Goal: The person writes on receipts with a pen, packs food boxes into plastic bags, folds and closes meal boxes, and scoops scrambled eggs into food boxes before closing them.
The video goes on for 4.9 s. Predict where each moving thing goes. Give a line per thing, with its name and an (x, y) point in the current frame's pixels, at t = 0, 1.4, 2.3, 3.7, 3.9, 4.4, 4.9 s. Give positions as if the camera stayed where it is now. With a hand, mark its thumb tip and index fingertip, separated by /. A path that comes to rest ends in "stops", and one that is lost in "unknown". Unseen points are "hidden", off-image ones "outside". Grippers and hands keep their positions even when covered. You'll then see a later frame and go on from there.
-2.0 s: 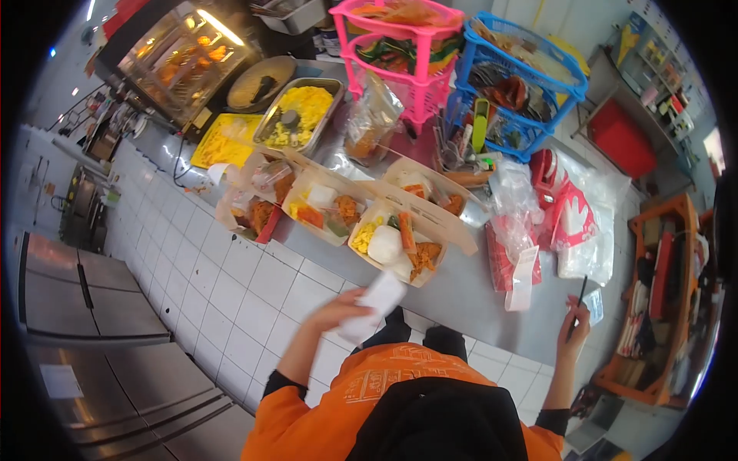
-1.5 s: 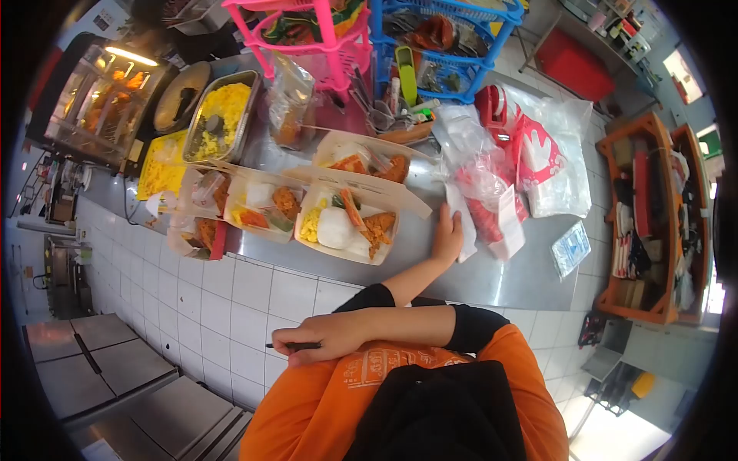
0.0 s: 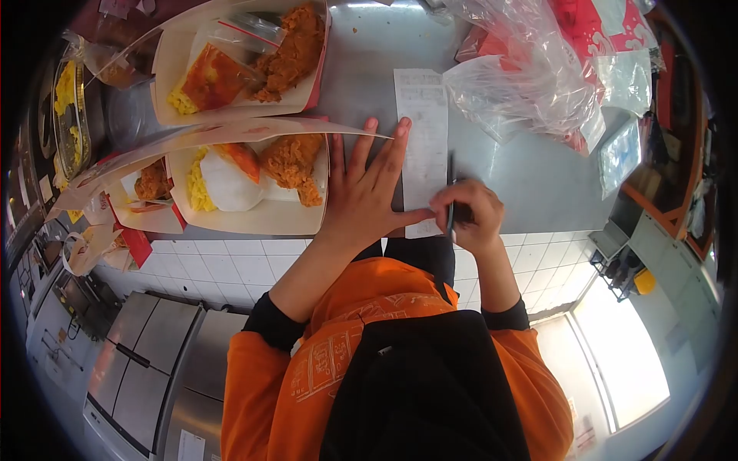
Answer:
black pen: (451, 194) (471, 145) (485, 162) stops
large cardboard meal box: (248, 182) (349, 210) (333, 216) (341, 217) (345, 200) (338, 174) (339, 172)
left hand: (432, 215)/(401, 127) (360, 269)/(386, 235) (232, 255)/(237, 210) (343, 259)/(375, 236) (361, 242)/(384, 210) (361, 214)/(372, 174) (362, 211)/(371, 169)
right hand: (438, 200)/(444, 194) (423, 264)/(443, 220) (426, 259)/(440, 162) (388, 281)/(354, 280) (488, 252)/(487, 223) outside outside

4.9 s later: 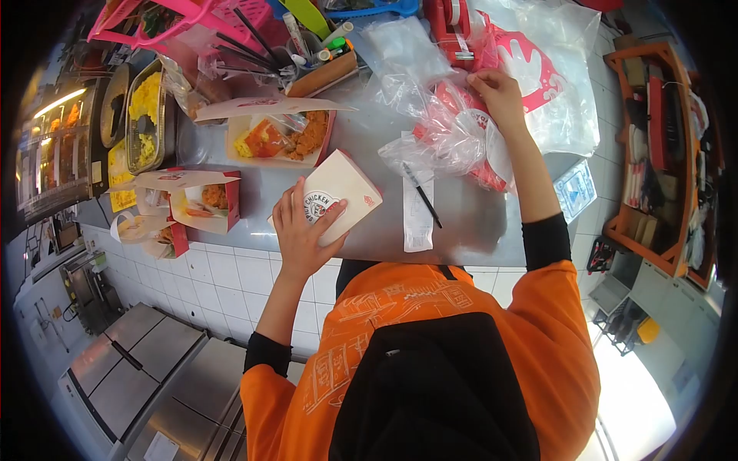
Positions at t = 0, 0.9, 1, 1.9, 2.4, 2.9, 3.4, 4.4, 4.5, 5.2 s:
large cardboard meal box: (329, 203) (358, 235) (358, 235) (349, 207) (353, 202) (325, 219) stops
small cardboard meal box: (204, 201) (204, 201) (204, 201) (204, 201) (204, 201) (204, 201) (224, 222) (261, 214) (257, 214) (244, 226)
crumpled translucent plastic bags: (404, 63) (404, 63) (420, 71) (409, 93) stops
left hand: (342, 229)/(345, 202) (479, 154)/(491, 100) (458, 133)/(471, 97) (362, 245)/(377, 220) (358, 241)/(368, 224) (153, 217)/(135, 192) (210, 250)/(207, 238) (233, 271)/(226, 212) (231, 268)/(225, 210) (249, 264)/(238, 235)
right hand: (468, 76)/(469, 76) (503, 148)/(502, 150) (507, 153)/(507, 153) (373, 242)/(371, 239) (376, 227)/(387, 227) (369, 235)/(385, 242) (241, 248)/(250, 227) (288, 240)/(291, 226) (281, 242)/(283, 227) (227, 239)/(216, 216)

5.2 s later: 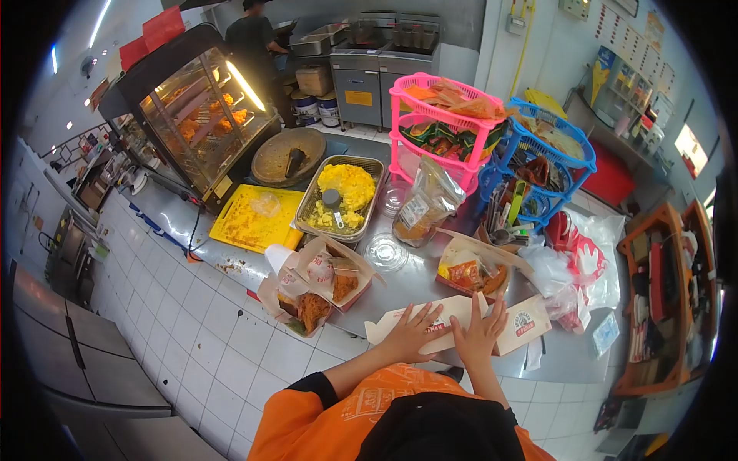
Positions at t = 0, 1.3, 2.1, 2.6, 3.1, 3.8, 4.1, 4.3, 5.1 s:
small cardboard meal box: (432, 326) (426, 326) (430, 332) (429, 331) (431, 330) (434, 328) (438, 320) (446, 319) (448, 318)
crumpled translucent plastic bags: (549, 272) (549, 272) (549, 272) (549, 272) (549, 272) (549, 272) (547, 269) (530, 259) (534, 257)
left hand: (432, 355)/(451, 324) (404, 315)/(388, 300) (402, 325)/(394, 315) (398, 324)/(391, 311) (414, 347)/(423, 309) (434, 353)/(456, 330) (448, 344)/(463, 319) (459, 342)/(471, 317) (466, 338)/(470, 311)
right hand: (466, 318)/(484, 294) (453, 325)/(465, 308) (459, 336)/(474, 315) (451, 333)/(473, 311) (444, 357)/(431, 335) (452, 352)/(443, 340) (558, 268)/(568, 259) (533, 267)/(537, 257) (568, 248)/(565, 248)

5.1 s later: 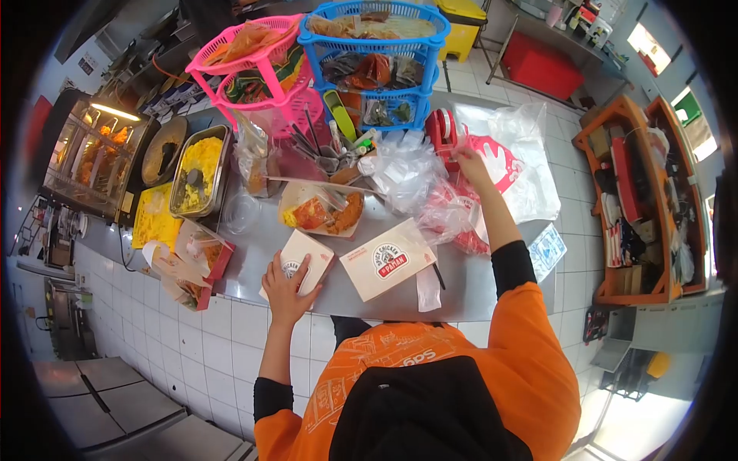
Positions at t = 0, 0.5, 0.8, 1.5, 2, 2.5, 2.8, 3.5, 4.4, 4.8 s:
small cardboard meal box: (299, 266) (301, 270) (386, 249) (393, 256) stops
cardboard meal box with red sides: (322, 210) (322, 210) (322, 210) (322, 210) (305, 233) (286, 262) (291, 264) (286, 278) (286, 280) (286, 271)
left hand: (317, 287)/(308, 257) (314, 289)/(301, 258) (397, 284)/(396, 242) (373, 241)/(365, 194) (291, 256)/(303, 234) (260, 257)/(240, 238) (262, 261)/(250, 243) (237, 267)/(249, 258) (262, 305)/(279, 288) (288, 299)/(299, 274)
right hand: (455, 153)/(453, 154) (456, 170)/(459, 169) (467, 222)/(464, 219) (419, 277)/(428, 285) (295, 267)/(309, 237) (290, 263)/(321, 242) (296, 266)/(327, 242) (306, 271)/(330, 253) (302, 315)/(275, 299) (286, 327)/(281, 311)

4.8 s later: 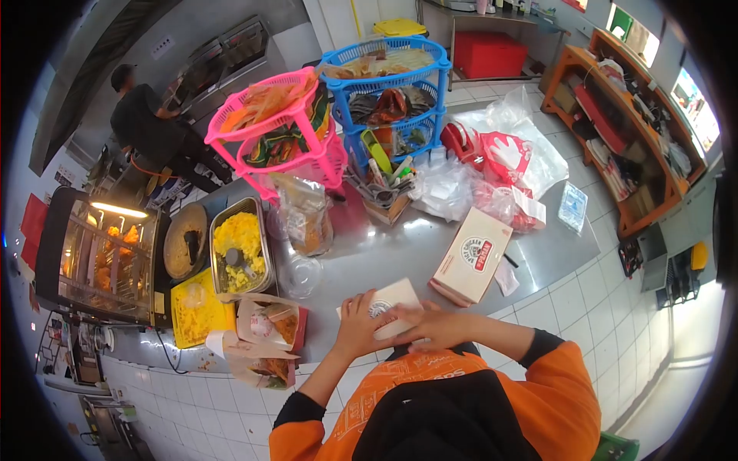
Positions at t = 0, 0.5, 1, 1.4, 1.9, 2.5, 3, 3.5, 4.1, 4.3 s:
cardboard meal box with red sides: (381, 309) (382, 295) (485, 240) (484, 233) (484, 238) (482, 241) stops
clear plastic carrier bag: hidden hidden hidden hidden hidden (527, 148) (522, 166) (565, 134) (554, 292) (528, 309)
left hand: (392, 334)/(397, 305) (397, 317)/(382, 283) (508, 266)/(500, 227) (509, 255)/(500, 221) (518, 238)/(502, 211) (516, 237)/(502, 211) (517, 240)/(504, 214) (576, 239)/(557, 211) (482, 353)/(474, 341) (459, 354)/(442, 348)
right hand: (411, 355)/(398, 345) (477, 149)/(479, 148) (482, 174)/(481, 176) (526, 191)/(524, 188) (515, 244)/(514, 246) (535, 178)/(532, 172) (521, 177)/(519, 172) (584, 111)/(579, 120) (557, 262)/(554, 232) (537, 295)/(532, 299)

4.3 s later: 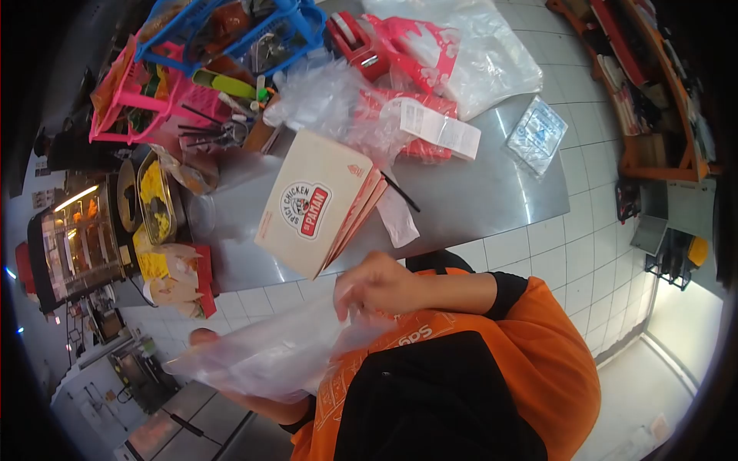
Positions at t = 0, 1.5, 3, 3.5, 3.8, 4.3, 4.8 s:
clear plastic carrier bag: (277, 352) (320, 414) (170, 280) (219, 152) (240, 149) (239, 134) (241, 138)
left hand: (238, 352)/(235, 337) (300, 426)/(304, 429) (205, 213)/(175, 198) (286, 107)/(249, 76) (311, 93)/(271, 65) (314, 75)/(267, 54) (301, 58)/(271, 53)
right hand: (348, 311)/(343, 312) (349, 360)/(346, 362) (272, 28)/(281, 27) (325, 52)/(323, 44) (323, 28)/(328, 26) (324, 68)/(333, 52) (300, 55)/(304, 41)

